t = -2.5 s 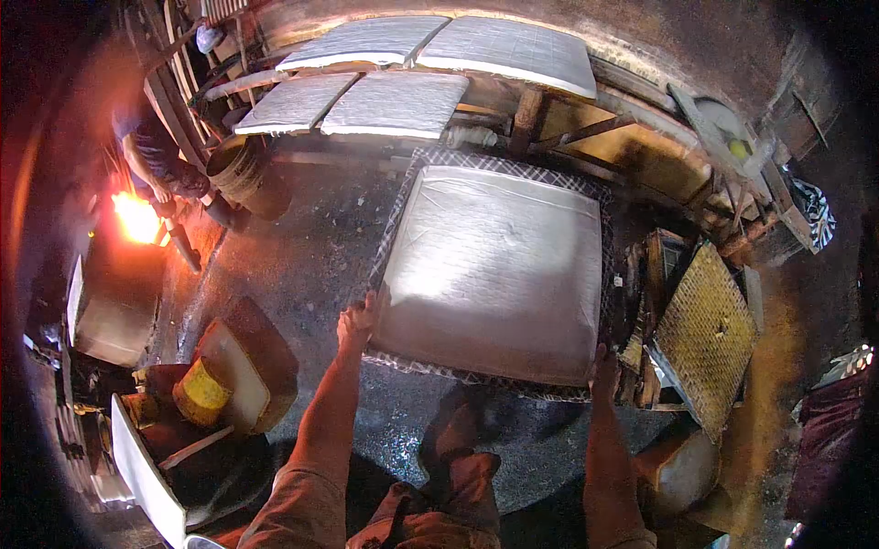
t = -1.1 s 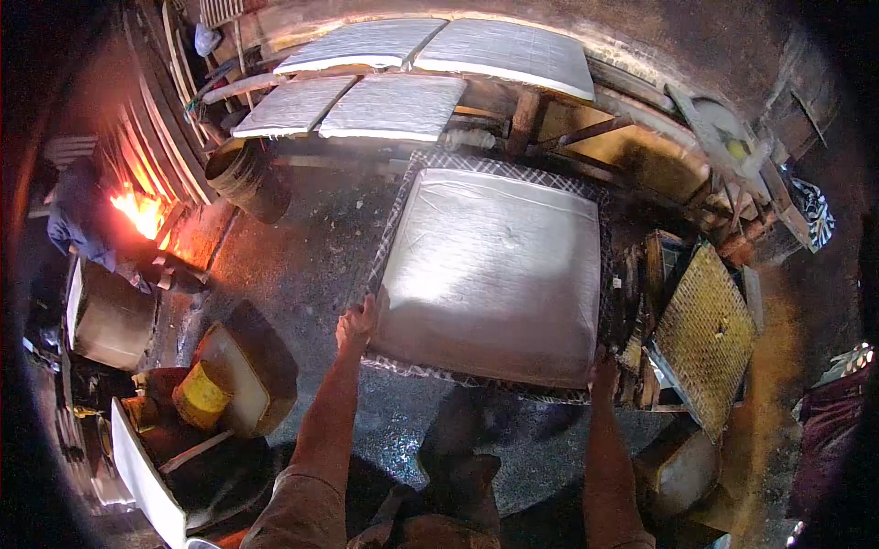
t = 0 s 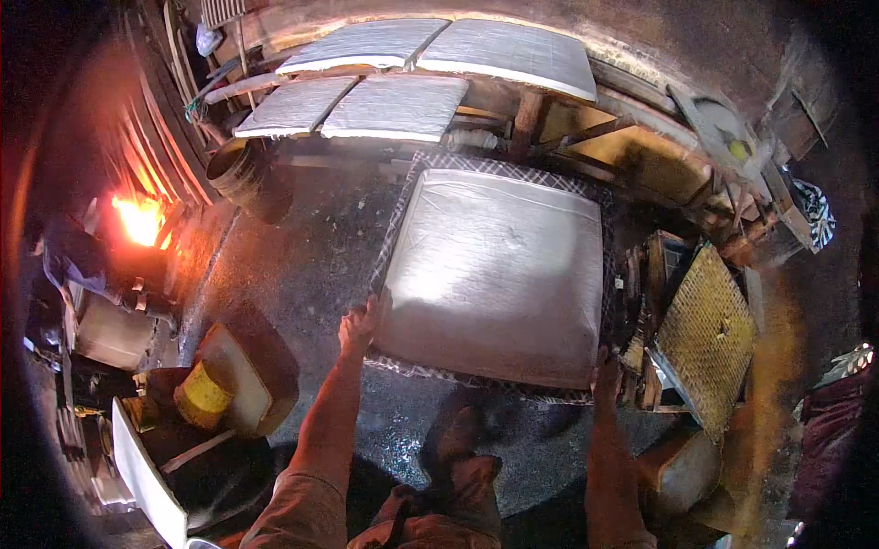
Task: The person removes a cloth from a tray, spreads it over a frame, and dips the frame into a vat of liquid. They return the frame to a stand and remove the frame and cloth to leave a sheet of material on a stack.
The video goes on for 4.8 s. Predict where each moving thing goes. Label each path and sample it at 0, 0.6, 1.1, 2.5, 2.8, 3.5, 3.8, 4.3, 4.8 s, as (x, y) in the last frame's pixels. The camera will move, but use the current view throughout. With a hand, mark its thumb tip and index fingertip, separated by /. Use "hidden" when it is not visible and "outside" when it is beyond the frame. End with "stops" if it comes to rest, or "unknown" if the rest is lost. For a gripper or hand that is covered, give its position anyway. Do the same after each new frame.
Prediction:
left hand: (376, 303)/(368, 306) (374, 295)/(370, 309) (373, 296)/(366, 310) (374, 297)/(366, 308) (371, 295)/(366, 310) (376, 299)/(366, 310) (375, 300)/(369, 309) (374, 303)/(367, 313) (372, 309)/(369, 325)

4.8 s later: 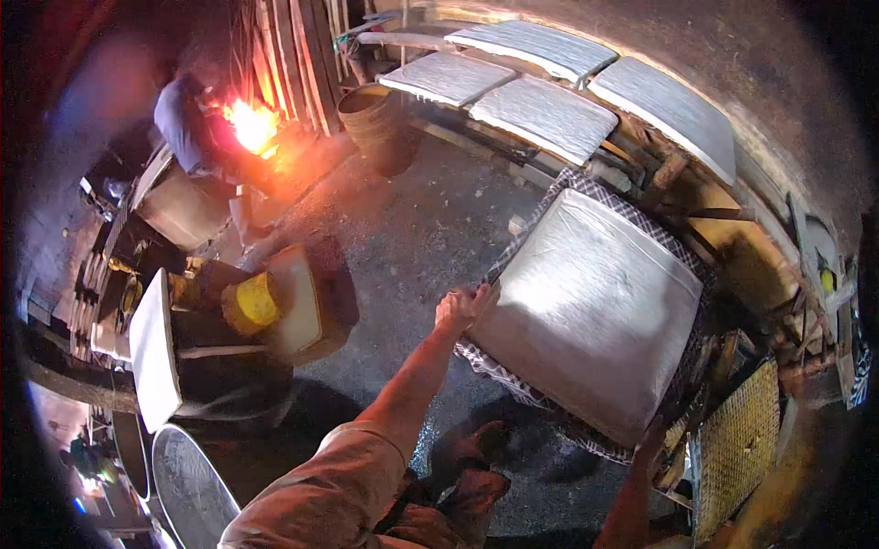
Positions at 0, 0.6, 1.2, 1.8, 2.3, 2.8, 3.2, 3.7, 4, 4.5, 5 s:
left hand: (485, 284)/(471, 297) (485, 290)/(467, 293) (473, 285)/(481, 264) (480, 270)/(474, 259) (466, 270)/(465, 257) (489, 273)/(473, 256) (487, 275)/(477, 263) (476, 284)/(477, 278) (481, 309)/(482, 300) (472, 308)/(474, 308) (473, 311)/(476, 306)
right hand: (659, 416)/(656, 416) (656, 420)/(655, 410) (652, 403)/(657, 405) (666, 391)/(663, 401) (661, 387)/(665, 393) (665, 394)/(670, 399) (658, 402)/(668, 402) (653, 401)/(658, 404) (650, 415)/(660, 416) stops

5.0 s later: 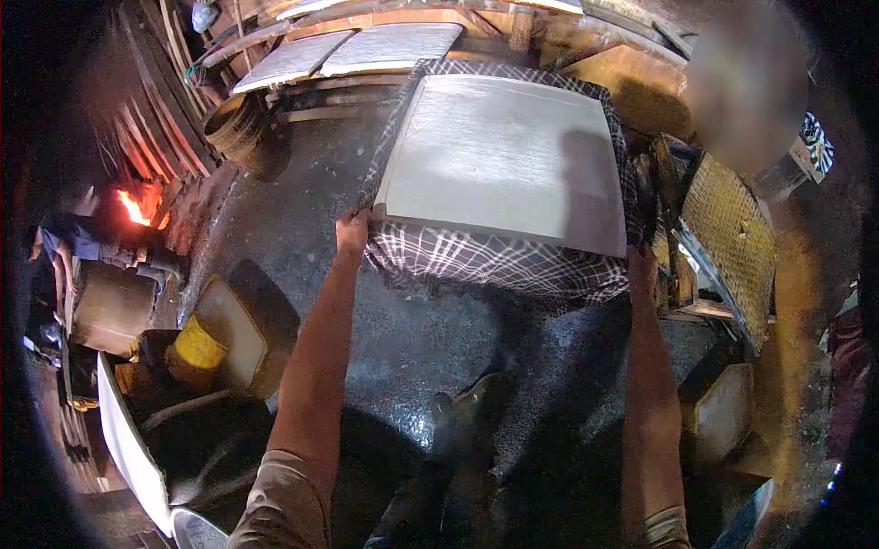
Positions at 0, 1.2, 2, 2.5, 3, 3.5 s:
left hand: (369, 210)/(371, 207) (366, 220)/(363, 214) (380, 195)/(369, 180) (376, 172)/(361, 203) stops
right hand: (628, 242)/(643, 237) (623, 239)/(639, 249) (629, 216)/(635, 234) (634, 219)/(635, 232) (633, 231)/(638, 245) (633, 218)/(634, 240)

